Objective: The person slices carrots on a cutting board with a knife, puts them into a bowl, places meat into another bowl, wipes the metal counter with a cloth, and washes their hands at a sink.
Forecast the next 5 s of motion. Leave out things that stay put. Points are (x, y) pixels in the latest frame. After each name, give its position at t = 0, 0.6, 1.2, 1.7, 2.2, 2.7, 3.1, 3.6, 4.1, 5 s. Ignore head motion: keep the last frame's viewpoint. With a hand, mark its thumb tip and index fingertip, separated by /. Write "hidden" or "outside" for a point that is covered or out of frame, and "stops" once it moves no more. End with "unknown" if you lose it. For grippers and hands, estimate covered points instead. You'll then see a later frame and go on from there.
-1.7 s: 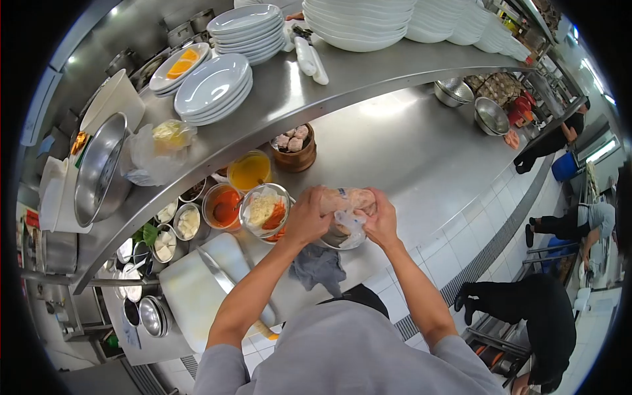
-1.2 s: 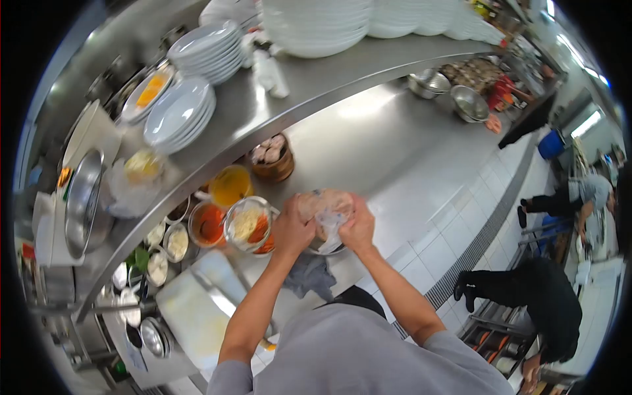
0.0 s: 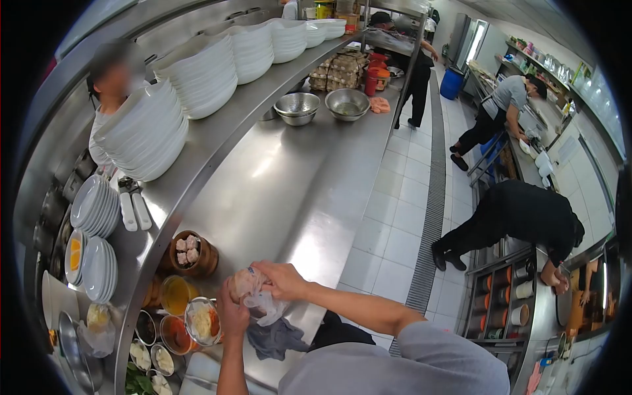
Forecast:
plastic bag of raw meat: (251, 286) (248, 287) (252, 298) (258, 301) (267, 290) (265, 289) (268, 287) (276, 283) (284, 316) (286, 379)
round metal bowl: (245, 287) (245, 287) (245, 287) (245, 287) (245, 287) (245, 287) (245, 287) (260, 279) (263, 315) (265, 387)
gray wiping cloth: (275, 339) (275, 339) (275, 339) (275, 339) (275, 339) (273, 331) (265, 328) (284, 322) (305, 211) (293, 250)
left hand: (246, 293)/(228, 276) (241, 297)/(226, 278) (247, 308)/(232, 292) (252, 313)/(241, 298) (257, 319)/(248, 309) (282, 342)/(270, 330) (268, 330)/(258, 324) (249, 280)/(240, 274) (265, 335)/(250, 326) outside
right hand: (262, 286)/(252, 264) (265, 283)/(250, 265) (267, 296)/(256, 281) (272, 296)/(262, 287) (287, 285)/(277, 279) (287, 281)/(273, 273) (302, 290)/(292, 280) (293, 328)/(285, 318) (294, 215)/(299, 199) (291, 261)/(283, 244)

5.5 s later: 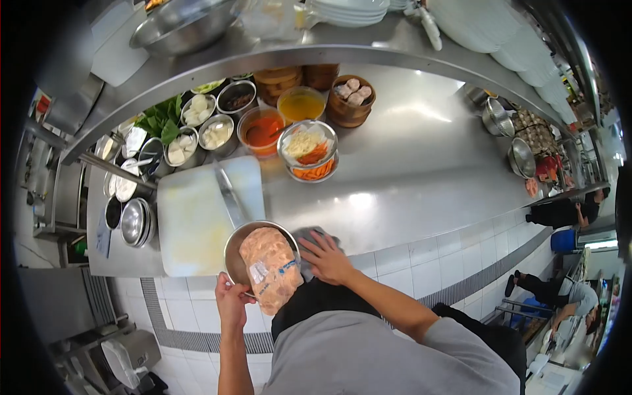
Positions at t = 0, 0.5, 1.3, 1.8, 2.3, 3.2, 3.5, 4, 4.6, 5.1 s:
plastic bag of raw meat: (270, 269) (341, 227) (347, 209) (365, 194) (398, 199) (402, 204) (402, 204) (396, 202) (394, 192) (400, 193)
round metal bowl: (258, 256) (332, 217) (337, 203) (353, 189) (387, 192) (391, 203) stops
gray wiping cloth: (317, 249) (414, 192) (369, 125) (407, 203) (444, 178) (388, 145) (363, 153) stops
left hand: (243, 280)/(235, 277) (312, 239)/(305, 236) (329, 231)/(320, 228) (350, 215)/(342, 213) (380, 216)/(371, 216) (380, 217)/(373, 224) (370, 228)/(364, 233) (382, 211)/(371, 205) stops
right hand: (312, 267)/(298, 249) (407, 203)/(414, 185) (361, 132)/(357, 111) (411, 220)/(400, 204) (441, 189)/(444, 172) (380, 148)/(382, 127) (354, 161)/(361, 138) (397, 215)/(397, 173) (398, 203)/(403, 168) (370, 157)/(372, 135)

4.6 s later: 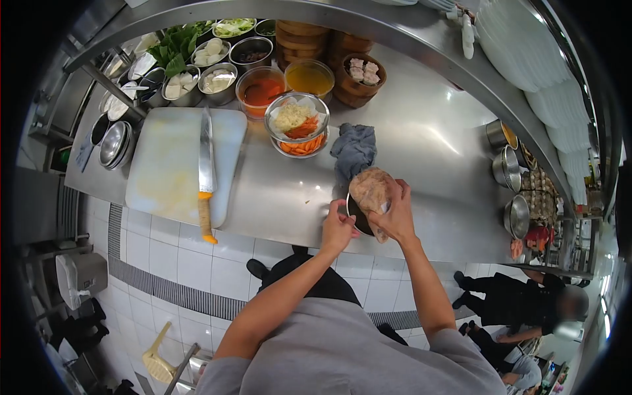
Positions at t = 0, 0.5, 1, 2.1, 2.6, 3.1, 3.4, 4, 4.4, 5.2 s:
gray wiping cloth: (354, 149) (352, 148) (330, 180) (153, 187) (100, 187) (72, 185) (79, 145) (81, 119) (83, 117) (126, 58)
left hand: (355, 215)/(345, 201) (354, 212)/(342, 203) (235, 269)/(237, 261) (169, 312)/(168, 311) (185, 334)/(186, 336) (132, 310)/(135, 312) (72, 269)/(73, 269) (85, 268)/(86, 267) (60, 201)/(61, 201) (57, 166)/(58, 168)
right hand: (370, 209)/(389, 175) (360, 152)/(370, 132) (330, 189)/(329, 160) (159, 196)/(156, 178) (98, 200)/(98, 177) (70, 191)/(69, 178) (77, 146)/(84, 132) (79, 126)/(83, 112) (82, 119)/(90, 108) (129, 54)/(139, 49)

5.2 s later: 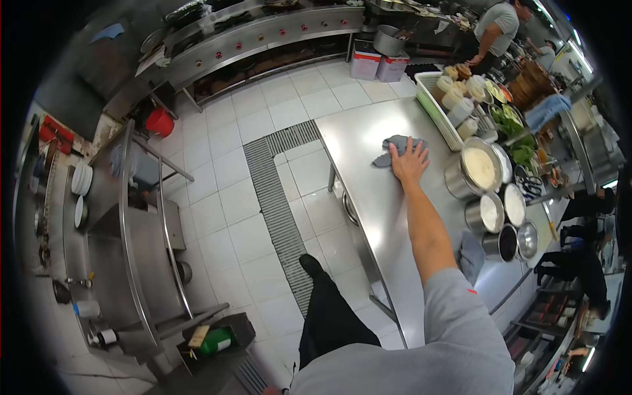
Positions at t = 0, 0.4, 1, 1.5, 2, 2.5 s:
gray wiping cloth: (399, 151) (327, 124) (419, 250) (258, 168) (113, 183) (110, 190)
left hand: (258, 377)/(266, 376) (228, 307)/(225, 304) (199, 267)/(198, 261) (140, 222)/(141, 218) (102, 259)/(104, 259) (100, 278)/(103, 277)
right hand: (392, 143)/(412, 135) (324, 126)/(328, 110) (416, 236)/(433, 238) (253, 164)/(266, 163) (109, 182)/(113, 176) (108, 197)/(108, 184)

